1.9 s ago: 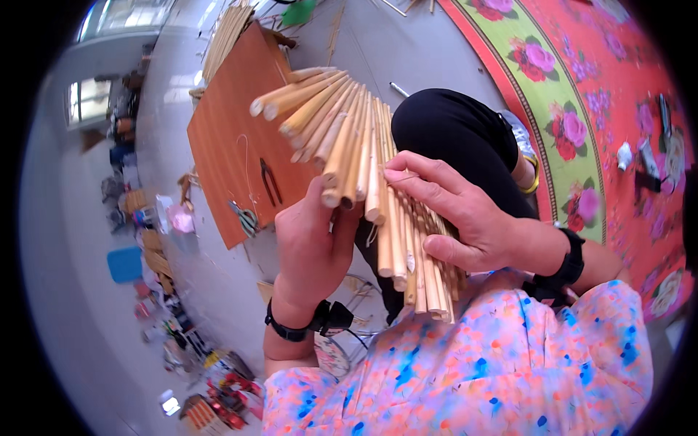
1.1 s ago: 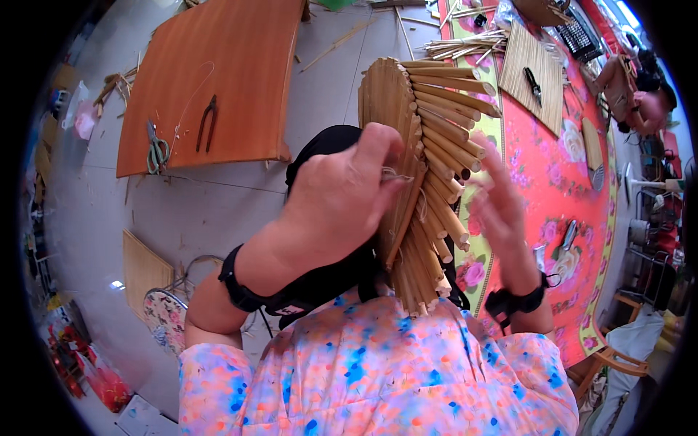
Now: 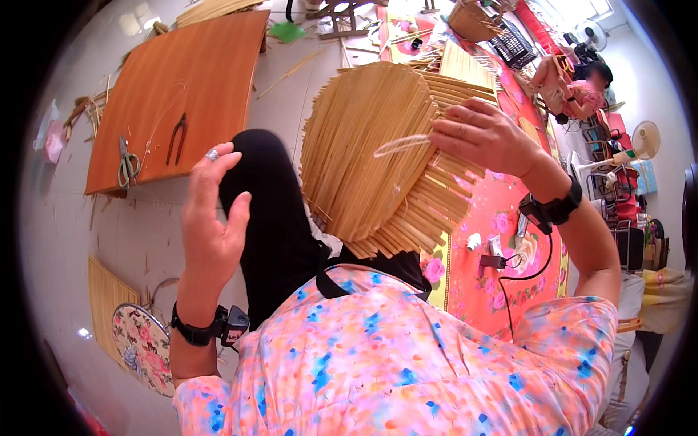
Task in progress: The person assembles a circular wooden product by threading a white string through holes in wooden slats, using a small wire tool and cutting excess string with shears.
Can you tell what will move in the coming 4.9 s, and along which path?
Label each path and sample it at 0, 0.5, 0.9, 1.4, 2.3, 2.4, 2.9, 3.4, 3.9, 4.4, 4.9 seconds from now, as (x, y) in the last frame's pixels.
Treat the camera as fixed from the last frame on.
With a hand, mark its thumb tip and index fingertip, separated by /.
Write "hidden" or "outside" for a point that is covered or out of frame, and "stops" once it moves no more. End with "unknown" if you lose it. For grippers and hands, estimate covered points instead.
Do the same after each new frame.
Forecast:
round woven panel of wooden sticks: (387, 158) (426, 43) (406, 68) (401, 166) (377, 153) (386, 155) (392, 158) (395, 159) (395, 159) (394, 159) (389, 155)
dark metal pliers: (178, 136) (178, 136) (178, 136) (178, 136) (203, 111) (228, 99) (382, 196) (383, 192) (382, 189) (387, 189) (369, 201)
white string with needle: (401, 145) hidden hidden hidden hidden hidden hidden hidden (419, 181) (424, 177) (408, 186)
left hand: (235, 193)/(236, 153) (254, 170)/(260, 119) (390, 142)/(399, 85) (378, 203)/(387, 165) (198, 123)/(205, 125) (217, 124)/(229, 120) (366, 237)/(355, 234) (368, 227)/(362, 225) (367, 225)/(359, 226) (370, 224)/(364, 225) (349, 239)/(344, 236)
right hand: (457, 144)/(439, 133) (501, 78)/(512, 86) (475, 105)/(470, 90) (447, 179)/(443, 172) (432, 178)/(428, 184) (431, 175)/(426, 184) (438, 162)/(432, 162) (436, 162)/(431, 156) (433, 164)/(429, 160) (435, 167)/(431, 157) (422, 166)/(437, 184)

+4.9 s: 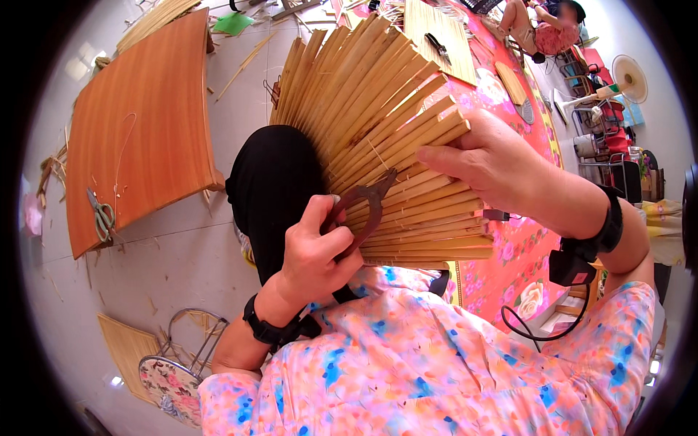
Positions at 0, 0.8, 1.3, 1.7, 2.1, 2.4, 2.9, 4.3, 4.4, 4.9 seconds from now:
round woven panel of wooden sticks: (374, 144) (374, 142) (371, 149) (375, 146) (376, 148) (374, 145) (372, 149) (323, 185) (328, 185) (332, 184)
dark metal pliers: (363, 205) (340, 187) (158, 163) (155, 166) (156, 176) stops
white string with needle: (401, 171) (382, 177) (368, 185) (367, 185) (382, 181) (396, 179) (329, 155) (194, 212) (178, 216) (202, 226)
left hand: (349, 245)/(342, 244) (322, 225)/(312, 224) (166, 172)/(157, 180) (159, 167)/(147, 163) (380, 190)/(372, 171) (386, 189)/(379, 190) (313, 130)/(321, 171) (95, 262)/(93, 259) (82, 264)/(78, 259) unknown
right hand: (418, 152)/(437, 167) (426, 153)/(428, 152) (423, 150)/(433, 167) (418, 162)/(417, 168) (419, 154)/(429, 171) (416, 157)/(426, 172) (411, 172)/(407, 173) (373, 201)/(358, 191) (372, 204)/(356, 185) (369, 203)/(355, 168)

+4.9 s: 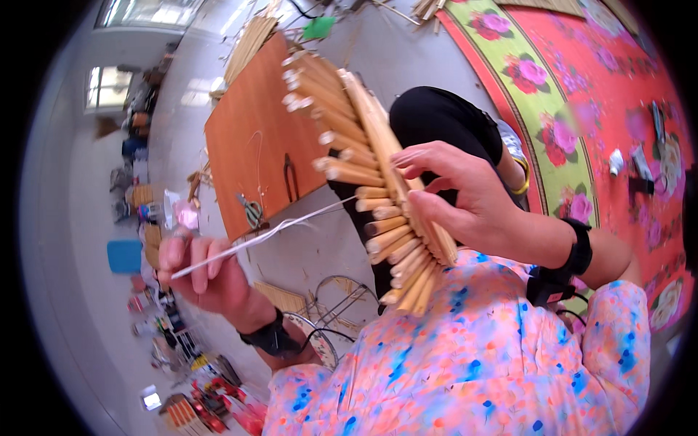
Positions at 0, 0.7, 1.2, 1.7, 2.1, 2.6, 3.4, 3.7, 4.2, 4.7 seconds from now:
round woven panel of wooden sticks: (373, 183) (400, 165) (442, 135) (467, 126) (449, 135) (435, 139) (441, 139) (423, 145) (397, 156) (363, 173)
white string with needle: (278, 227) (294, 215) (395, 185) (392, 187) (391, 186) (391, 188) (387, 188) (385, 190) (384, 189) (411, 218)
left hand: (155, 274)/(168, 270) (209, 233)/(222, 220) (391, 199)/(380, 199) (384, 197)/(379, 188) (377, 201)/(375, 185) (373, 206)/(373, 187) (371, 204)/(369, 188) (368, 211)/(369, 192) (357, 206)/(364, 188) (341, 215)/(342, 202)
right hand: (417, 194)/(396, 163) (429, 187)/(410, 156) (484, 142)/(441, 156) (501, 160)/(463, 184) (477, 184)/(459, 171) (467, 247)/(459, 169) (478, 229)/(463, 169) (464, 236)/(441, 168) (439, 223)/(411, 159) (415, 191)/(383, 156)

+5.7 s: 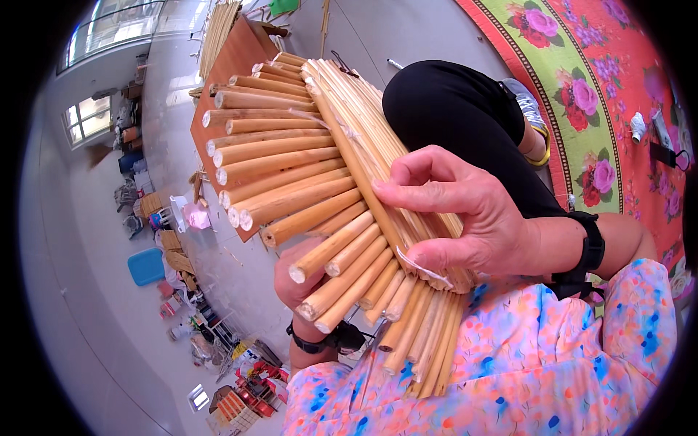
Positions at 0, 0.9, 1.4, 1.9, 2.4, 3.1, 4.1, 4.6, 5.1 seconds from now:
round woven panel of wooden sticks: (354, 202) (351, 208) (352, 203) (348, 209) (357, 202) (352, 205) (359, 202) (342, 224) (299, 251)
white string with needle: (423, 270) (417, 275) (419, 275) (429, 269) (443, 259) (413, 262) (425, 240) (367, 266) (307, 290)
left hand: (348, 270)/(335, 244) (365, 280)/(352, 257) (365, 263)/(356, 248) (360, 271)/(346, 254) (369, 263)/(355, 245) (361, 260)/(352, 232) (310, 224)/(270, 175) (191, 183)/(178, 180) (347, 305)/(347, 318)
right hand: (406, 266)/(373, 200) (407, 277)/(364, 193) (410, 278)/(366, 188) (412, 274)/(365, 184) (418, 284)/(371, 179) (414, 267)/(365, 186) (420, 244)/(372, 178) (521, 260)/(508, 215) (478, 288)/(447, 204)

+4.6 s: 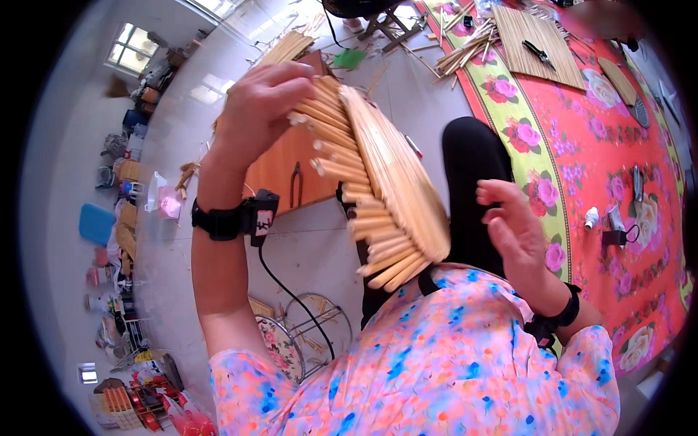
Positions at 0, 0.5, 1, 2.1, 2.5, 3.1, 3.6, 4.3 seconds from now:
round woven panel of wooden sticks: (376, 180) (383, 143) (409, 174) (407, 174) (408, 172) (418, 178) (401, 181) (397, 180)
dark metal pliers: (297, 183) (297, 183) (297, 183) (297, 183) (297, 183) (297, 183) (295, 183) (275, 189)
white string with needle: (394, 197) (354, 190) (424, 219) hidden hidden (466, 240) (435, 241) (421, 234)
left hand: (294, 104)/(301, 91) (368, 226)/(371, 227) (442, 275)/(442, 247) unknown
right hand: (490, 224)/(483, 187) (463, 232)/(440, 200) (477, 208)/(466, 199) (497, 205)/(482, 209) (513, 174)/(544, 154) (505, 189)/(531, 132) (491, 190)/(537, 147) (499, 168)/(487, 171)

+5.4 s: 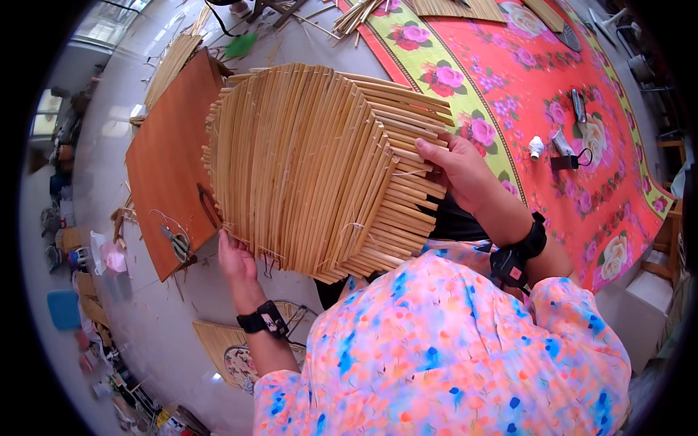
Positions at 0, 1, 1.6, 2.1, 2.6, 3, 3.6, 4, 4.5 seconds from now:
dark metal pliers: (206, 204) (206, 204) (206, 204) (210, 205) (189, 203) (262, 183) (366, 187) stops
white string with needle: (351, 228) hidden hidden (392, 217) (364, 226) (358, 225) hidden hidden hidden
left hand: (219, 230)/(229, 221) (389, 248)/(394, 191) (402, 253)/(401, 192) (212, 198)/(204, 202) (182, 204)/(189, 204) (261, 214)/(264, 207) (345, 215)/(343, 206) (357, 204)/(350, 202) (349, 207)/(344, 203)
right hand: (418, 139)/(411, 135) (429, 140)/(420, 135) (414, 159)/(416, 133) (434, 153)/(435, 130) (409, 158)/(416, 130) (403, 160)/(410, 133) (400, 161)/(407, 132) stops

